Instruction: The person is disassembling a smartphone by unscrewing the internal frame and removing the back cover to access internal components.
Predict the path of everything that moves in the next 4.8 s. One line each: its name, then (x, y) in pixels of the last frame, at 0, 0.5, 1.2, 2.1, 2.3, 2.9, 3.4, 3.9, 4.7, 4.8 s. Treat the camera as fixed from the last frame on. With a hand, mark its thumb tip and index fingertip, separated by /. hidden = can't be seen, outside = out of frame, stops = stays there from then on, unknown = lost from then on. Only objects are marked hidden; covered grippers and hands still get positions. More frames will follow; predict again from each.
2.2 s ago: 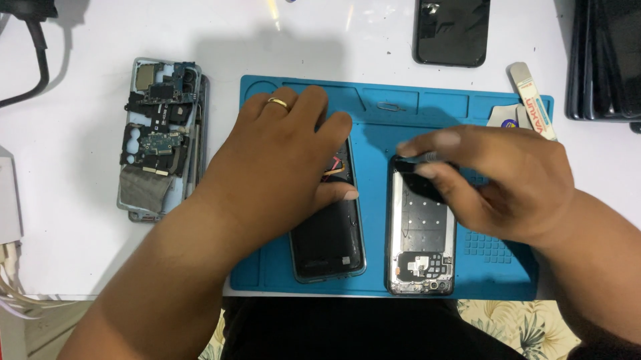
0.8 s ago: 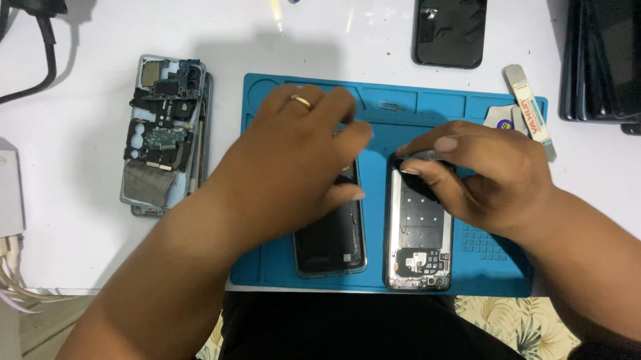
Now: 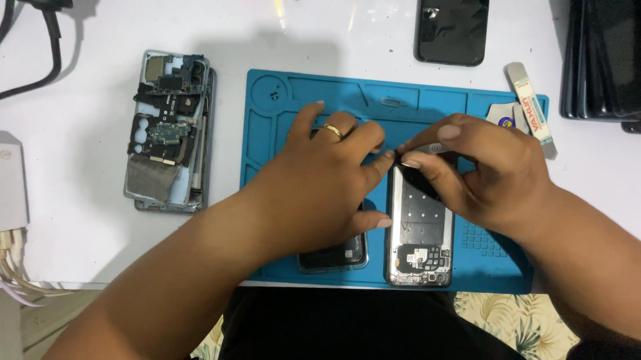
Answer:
silver screwdriver with red cap: (435, 148) (439, 145) (458, 118) (461, 114) (475, 91) (491, 80) (493, 77) (494, 88) (484, 90) (485, 90)
left hand: (383, 226)/(388, 154) (382, 224)/(385, 159) (377, 221)/(389, 156) (384, 203)/(385, 154) (379, 151)/(384, 158) (410, 133)/(396, 157) (387, 135)/(394, 150) (380, 135)/(384, 157) (377, 146)/(378, 160) (378, 147)/(381, 162)
right hand: (413, 164)/(446, 137) (426, 162)/(449, 126) (434, 131)/(484, 79) (439, 131)/(492, 74) (451, 98)/(507, 43) (468, 82)/(526, 28) (475, 74)/(526, 31) (484, 82)/(537, 39) (471, 87)/(527, 39) (470, 85)/(527, 41)

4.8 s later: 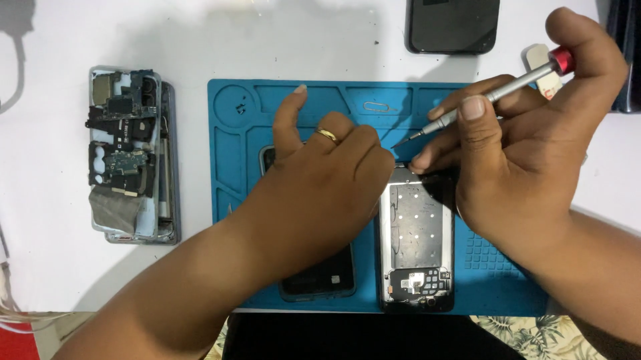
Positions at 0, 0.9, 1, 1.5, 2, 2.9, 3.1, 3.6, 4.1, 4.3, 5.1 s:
silver screwdriver with red cap: (487, 99) (484, 100) (484, 100) (481, 102) (463, 141) (449, 160) (437, 181) (420, 200) (417, 194) (416, 195) (410, 206)
left hand: (360, 165)/(363, 183) (365, 161)/(365, 185) (365, 162)/(365, 186) (341, 163)/(360, 181) (344, 164)/(352, 175) (356, 173)/(346, 177) (354, 174)/(347, 176) (356, 183)/(356, 174) (356, 175)/(348, 179) (356, 175)/(351, 175) (356, 174)/(350, 173)
right hand: (467, 91)/(546, 32) (466, 96)/(538, 31) (466, 95)/(541, 30) (463, 97)/(541, 28) (447, 137)/(520, 75) (436, 165)/(498, 117) (426, 189)/(476, 144) (416, 210)/(429, 194) (409, 208)/(420, 184) (414, 203)/(420, 188) (398, 222)/(405, 215)

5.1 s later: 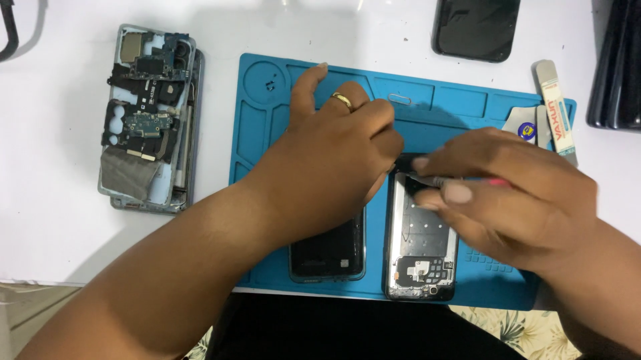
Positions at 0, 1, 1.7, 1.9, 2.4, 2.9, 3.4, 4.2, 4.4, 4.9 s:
silver screwdriver with red cap: (447, 182) (432, 183) (454, 172) (449, 171) (518, 89) (485, 103) (503, 97) (597, 116) (599, 115) (577, 126)
left hand: (378, 160)/(374, 158) (381, 168)/(373, 150) (381, 160)/(377, 154) (380, 160)/(376, 156) (380, 163)/(373, 157) (380, 159)/(374, 155) (381, 161)/(374, 155) (381, 162)/(384, 150) (389, 170)/(408, 148) (395, 184)/(419, 157)
right hand: (428, 200)/(447, 187) (448, 190)/(449, 181) (441, 181)/(443, 181) (457, 175)/(445, 181) (468, 107)/outside (442, 131)/(531, 37) (457, 121)/(568, 27) (524, 137)/outside (530, 139)/outside (523, 134)/(514, 144)

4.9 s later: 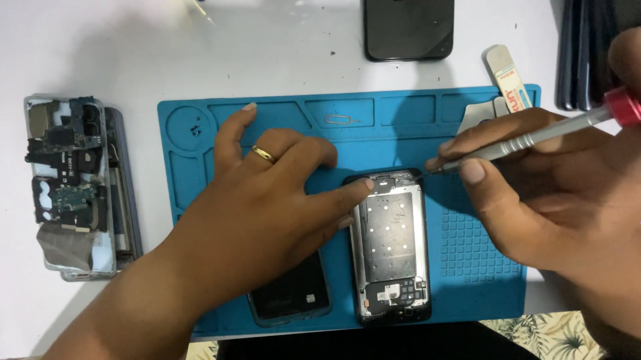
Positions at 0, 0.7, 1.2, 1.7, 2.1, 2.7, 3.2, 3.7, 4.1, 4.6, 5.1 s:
silver screwdriver with red cap: (521, 142) (507, 145) (494, 170) (476, 200) (470, 186) (470, 188) (473, 195) (466, 194) (483, 161) (463, 190) (505, 123)
left hand: (343, 219)/(362, 189) (345, 212)/(360, 191) (344, 212)/(359, 191) (344, 212)/(362, 189) (343, 213)/(360, 189) (344, 214)/(364, 190) (336, 205)/(365, 182) (257, 129)/(273, 102) (259, 177)/(237, 185) (244, 177)/(244, 190) (238, 197)/(224, 200)
right hand: (460, 159)/(460, 163) (449, 166)/(453, 139) (449, 196)/(541, 114) (452, 227)/(471, 213) (465, 203)/(479, 163) (470, 207)/(474, 185) (434, 216)/(468, 202) (458, 217)/(469, 188) (472, 188)/(455, 175) (458, 211)/(470, 177) (468, 148)/(456, 126)

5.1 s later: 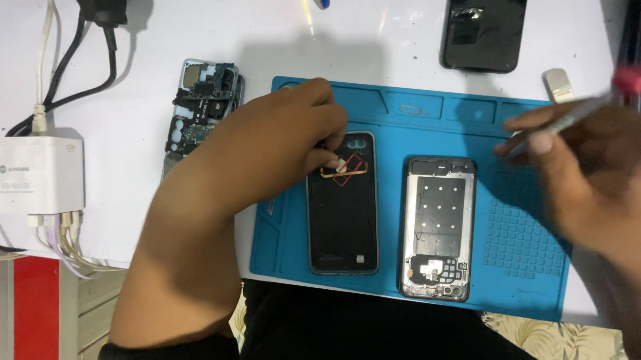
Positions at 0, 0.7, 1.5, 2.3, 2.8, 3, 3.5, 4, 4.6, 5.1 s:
silver screwdriver with red cap: (563, 122) (547, 111) (546, 105) stops
opened smartphone with silver and black inner frame: (437, 228) (437, 228) (439, 234) (555, 217) (451, 201) (442, 202) (446, 210) stops
small camera lens cover: (340, 165) (423, 134) (590, 95) outside (538, 111) (501, 132) (460, 148) (441, 147) stops
left hand: (325, 156)/(318, 152) (408, 137)/(407, 123) (388, 253)/(475, 227) (534, 272)/(568, 185) (461, 196)/(445, 168) (442, 216)/(417, 168) (436, 237)/(414, 156) (395, 171)/(426, 139) (412, 170)/(434, 135) (418, 170)/(416, 166)
right hand: (529, 135)/(518, 123) (539, 118)/(539, 101) (598, 106)/(593, 81) outside (547, 125)/(550, 105) (505, 148)/(508, 124) (470, 157)/(470, 141) (447, 156)/(451, 137) (467, 153)/(465, 139) (481, 137)/(472, 129)

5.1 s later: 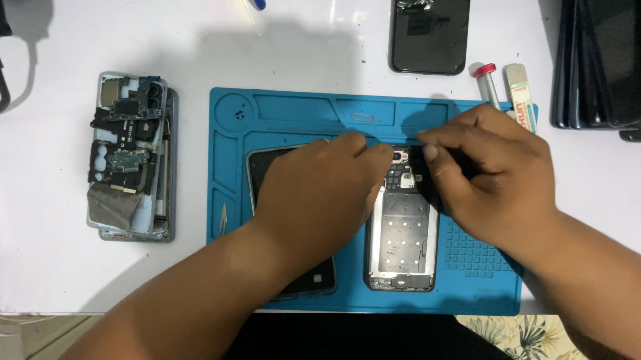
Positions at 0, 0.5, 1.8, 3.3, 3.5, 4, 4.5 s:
phone back cover in clear case: (291, 221) (291, 221) (291, 221) (292, 225) (305, 202) (404, 133) (363, 166)
gold SIM tray: hidden hidden hidden (283, 186) (290, 168) hidden hidden
left hand: (373, 179)/(370, 176) (376, 180)/(375, 176) (378, 150)/(376, 145) (257, 196)/(243, 145) (257, 181)/(226, 120) (304, 91)/(337, 74) (252, 100)/(356, 69)
right hand: (431, 143)/(423, 136) (440, 140)/(431, 130) (435, 148)/(429, 134) (434, 158)/(431, 141) (438, 171)/(432, 151) (465, 223)/(474, 172) (424, 272)/(415, 226)

